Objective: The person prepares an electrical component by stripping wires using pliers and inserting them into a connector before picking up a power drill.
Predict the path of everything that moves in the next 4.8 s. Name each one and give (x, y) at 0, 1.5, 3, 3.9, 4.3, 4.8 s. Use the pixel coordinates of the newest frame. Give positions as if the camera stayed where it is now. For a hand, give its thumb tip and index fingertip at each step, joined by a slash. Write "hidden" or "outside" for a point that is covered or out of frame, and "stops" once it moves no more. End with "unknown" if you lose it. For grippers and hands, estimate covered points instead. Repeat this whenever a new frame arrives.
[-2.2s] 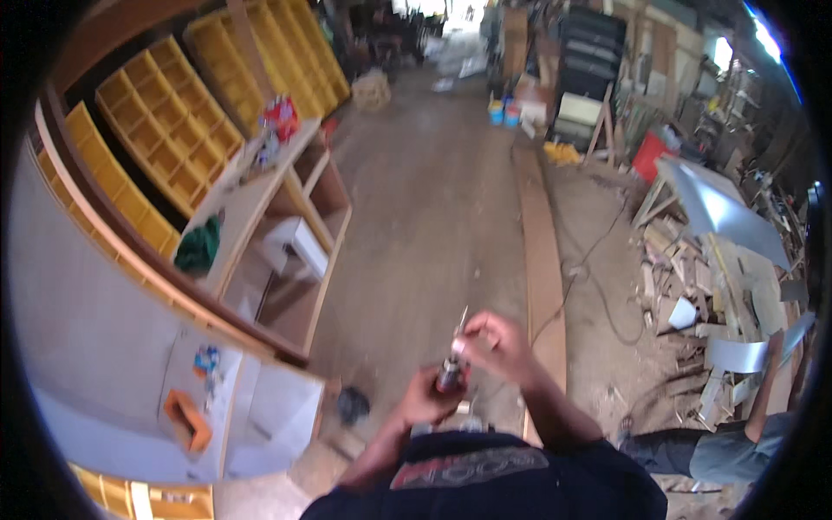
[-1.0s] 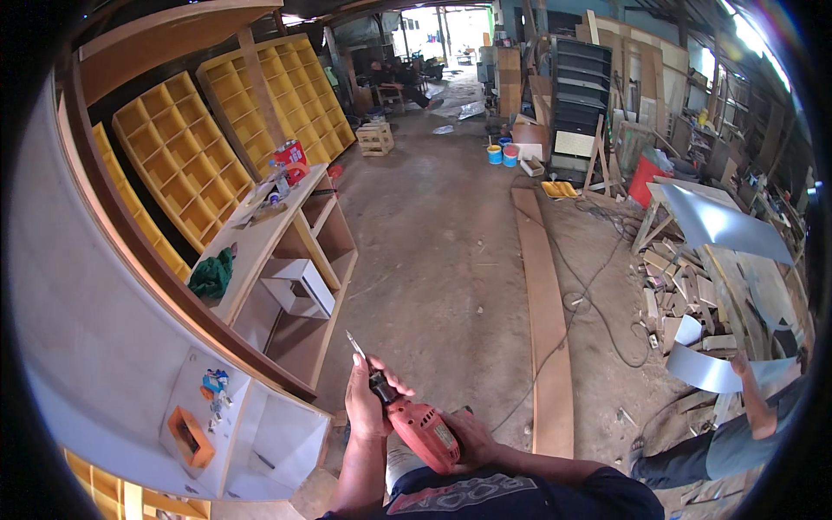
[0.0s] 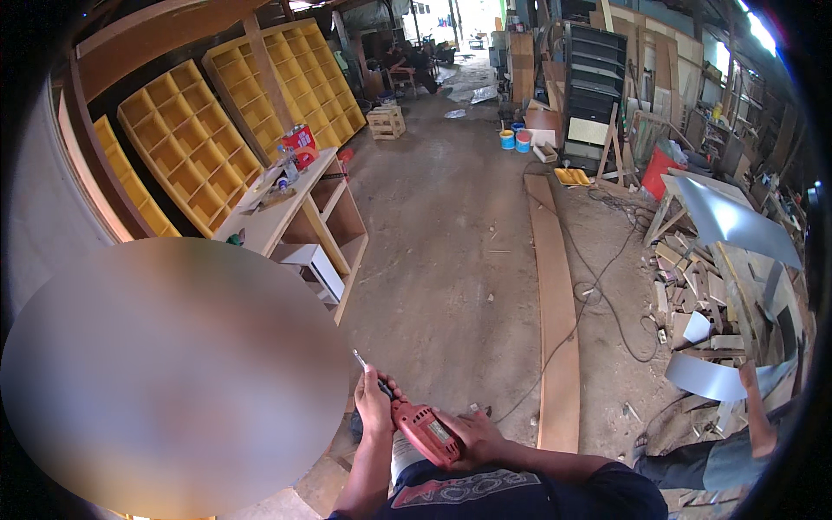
red corded power drill: (424, 430) (429, 431) (376, 422) (305, 413) (274, 387) (263, 385)
left hand: (366, 368)/(381, 379) (378, 375)/(385, 386) (323, 392)/(329, 402) (271, 392)/(278, 396) (261, 389)/(257, 398) (245, 358)/(236, 360)
right hand: (445, 464)/(438, 409) (447, 461)/(439, 410) (392, 445)/(366, 400) (312, 395)/(296, 394) (295, 376)/(286, 374) (273, 394)/(273, 390)

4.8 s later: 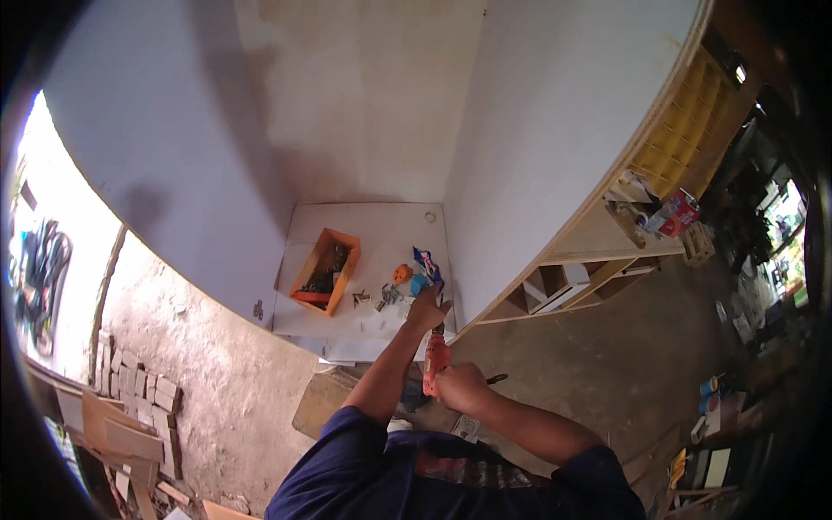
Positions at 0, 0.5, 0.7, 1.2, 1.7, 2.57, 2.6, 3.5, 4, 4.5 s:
red corded power drill: (437, 360) (433, 304) (429, 277) (433, 265) (436, 272) stops
grey-handled screwdriver: hidden hidden hidden hidden hidden (347, 311) (344, 316) (446, 429) (496, 382) (472, 323)
left hand: (451, 301)/(441, 283) (395, 329)/(398, 328) (371, 373)/(373, 373) (364, 426)/(363, 426) (354, 414)/(341, 404) (356, 408)/(337, 394) (356, 409)/(337, 395) (389, 372)/(386, 365) (407, 314)/(401, 309) (383, 318)/(396, 306)
right hand: (436, 391)/(440, 384) (422, 316)/(423, 317) (424, 291)/(426, 287) (421, 299)/(419, 285) (417, 405)/(417, 400) (349, 307)/(351, 302) (349, 312)/(351, 308) (454, 442)/(447, 436) (474, 400)/(470, 397) (470, 364)/(473, 358)

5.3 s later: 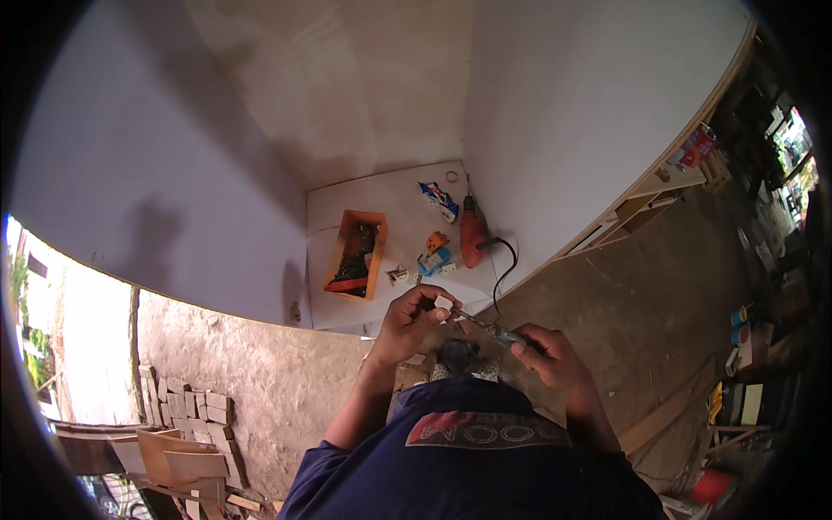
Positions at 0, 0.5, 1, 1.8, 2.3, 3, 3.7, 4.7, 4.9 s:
grey-handled screwdriver: (507, 337) (507, 358) (511, 333) (521, 335) (523, 338) (529, 326) (536, 353) (529, 321) (521, 321)
small white connector: (443, 304) (447, 327) (441, 312) (451, 330) (455, 336) (448, 313) (407, 221) stops
small white connector: (449, 269) (449, 269) (449, 269) (449, 269) (449, 269) (449, 269) (449, 269) (451, 281) (450, 296)
left hand: (445, 312)/(447, 298) (452, 336)/(454, 326) (446, 316)/(448, 309) (447, 329)/(452, 331) (450, 336)/(455, 337) (448, 314)/(448, 314) (401, 231)/(398, 218) (461, 288)/(449, 268) (459, 311)/(451, 283)
right hand: (515, 347)/(512, 346) (521, 354)/(506, 377) (526, 335)/(530, 321) (542, 338)/(547, 315) (542, 341)/(546, 325) (543, 340)/(551, 331) (546, 363)/(554, 358) (545, 336)/(554, 327) (539, 336)/(548, 326)

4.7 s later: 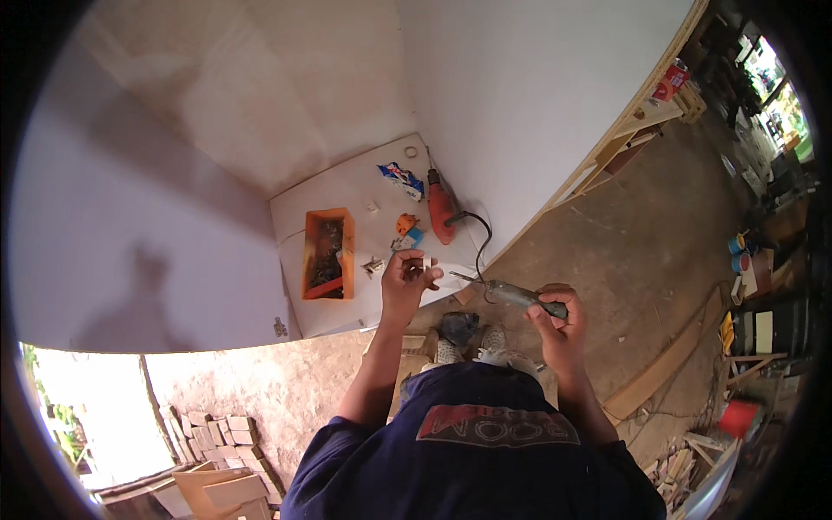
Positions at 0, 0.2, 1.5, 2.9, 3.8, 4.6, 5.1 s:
grey-handled screwdriver: (515, 296) (505, 300) (504, 314) (515, 304) (513, 307) (518, 286) (518, 302)
small white connector: (426, 265) (426, 284) (421, 311) (433, 311) (434, 313) (414, 294) (389, 212)
left hand: (438, 270)/(422, 251) (439, 297)/(425, 268) (430, 310)/(428, 295) (439, 312)/(435, 299) (439, 313)/(436, 299) (428, 294)/(426, 288) (394, 216)/(396, 215)
right hand: (534, 309)/(543, 298) (526, 312)/(535, 301) (537, 312)/(538, 310) (544, 304)/(544, 282) (538, 306)/(541, 281) (543, 295)/(544, 288) (539, 312)/(543, 304)

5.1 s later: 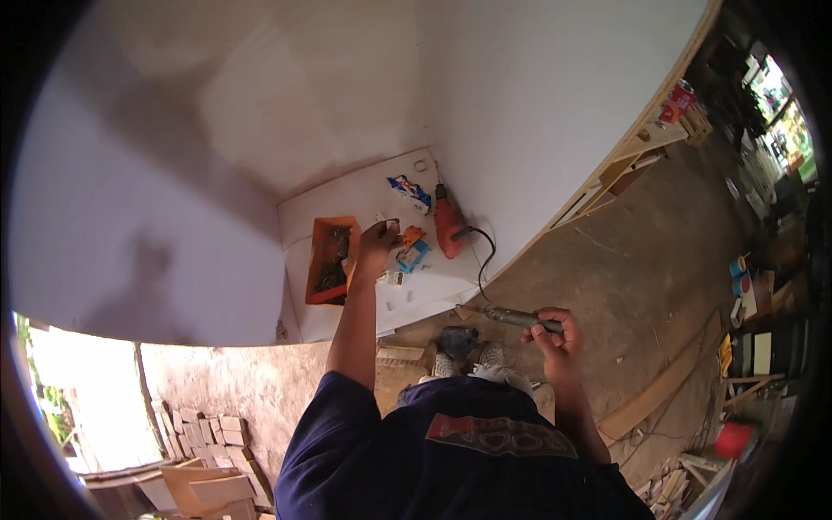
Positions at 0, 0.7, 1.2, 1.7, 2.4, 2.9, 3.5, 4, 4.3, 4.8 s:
grey-handled screwdriver: (516, 317) (477, 302) (454, 298) (429, 280) (500, 336) (492, 329) (499, 320) (502, 320) (499, 321) (491, 320)
small white connector: (393, 225) (423, 311) (399, 314) (390, 279) (365, 223) (374, 223) stops
small white connector: (395, 277) (395, 277) (395, 277) (395, 277) (395, 277) (386, 274) (396, 306) (400, 318) stops
left hand: (397, 229)/(399, 228) (433, 315)/(431, 295) (419, 315)/(410, 302) (397, 280)/(402, 278) (373, 239)/(366, 230) (398, 279)/(387, 271) (394, 307)/(402, 284) (404, 316)/(413, 297) stops
right hand: (537, 327)/(541, 320) (446, 309)/(445, 310) (429, 311)/(429, 305) (413, 286)/(417, 275) (483, 337)/(486, 332) (474, 330)/(478, 326) (528, 316)/(534, 295) (539, 317)/(546, 300) (528, 321)/(530, 313) (522, 323)/(523, 294)

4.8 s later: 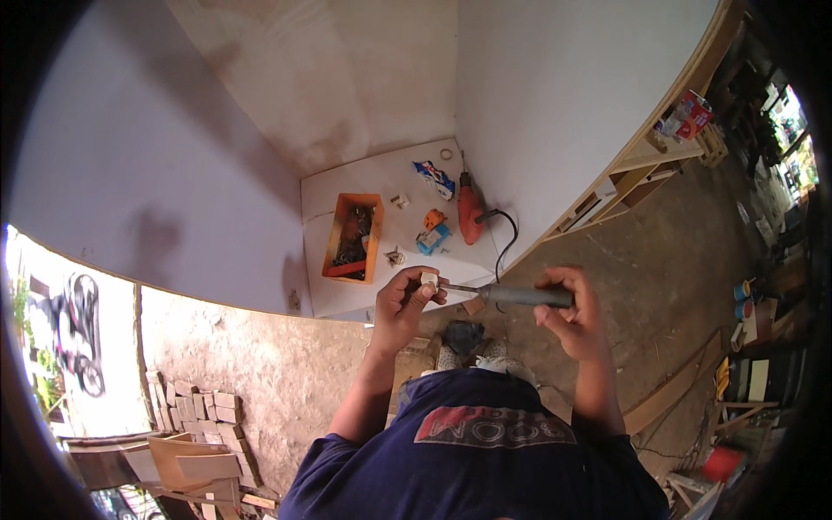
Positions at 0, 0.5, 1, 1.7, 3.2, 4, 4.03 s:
grey-handled screwdriver: (515, 295) (518, 304) (525, 296) (516, 298) (537, 304) (518, 284) (516, 284)
small white connector: (429, 281) (441, 283) (442, 286) (439, 292) (389, 217) (395, 204) (395, 204)
small white connector: (394, 256) (394, 256) (394, 256) (394, 256) (394, 256) (419, 263) (421, 266)
left hand: (433, 287)/(437, 274) (441, 289)/(445, 275) (441, 291)/(446, 279) (443, 301)/(445, 288) (394, 221)/(389, 217) (423, 268)/(419, 251) (424, 272)/(422, 256)
right hand: (545, 300)/(547, 272) (541, 292)/(543, 277) (548, 289)/(546, 279) (538, 305)/(542, 281) (556, 311)/(559, 304) (540, 294)/(542, 286) (540, 293)/(542, 284)

